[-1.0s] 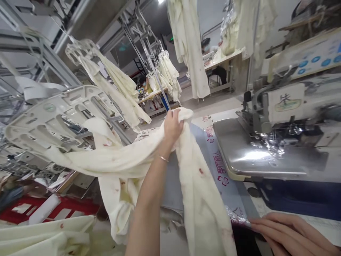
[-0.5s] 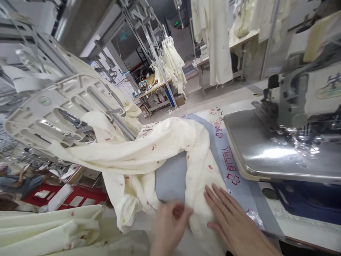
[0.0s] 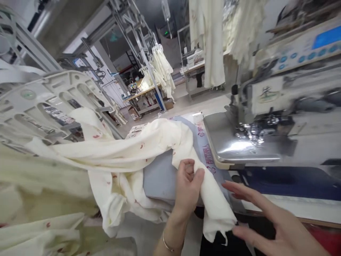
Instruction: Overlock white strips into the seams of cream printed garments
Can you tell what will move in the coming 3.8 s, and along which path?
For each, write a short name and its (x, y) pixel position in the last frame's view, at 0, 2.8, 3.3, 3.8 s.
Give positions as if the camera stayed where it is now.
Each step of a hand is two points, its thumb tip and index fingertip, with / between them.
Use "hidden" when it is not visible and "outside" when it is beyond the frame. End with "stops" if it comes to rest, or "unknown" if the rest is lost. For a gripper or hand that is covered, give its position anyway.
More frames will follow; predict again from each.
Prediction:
cream printed garment: (155, 142) (197, 123) (197, 123) (181, 127)
white elastic strip loop: hidden outside (287, 176) (276, 151)
left hand: (205, 166)/(195, 164) outside/(329, 152) (291, 159)/(294, 165) (252, 148)/(262, 149)
right hand: (232, 215)/(229, 182) outside unknown

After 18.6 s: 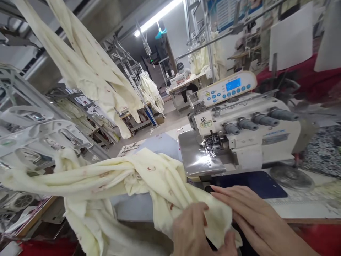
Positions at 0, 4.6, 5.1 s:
cream printed garment: (144, 174) (144, 161) (144, 161)
white elastic strip loop: hidden (252, 188) (218, 200)
left hand: (225, 230)/(212, 207) (242, 175)/(234, 180) (214, 204)/(224, 186)

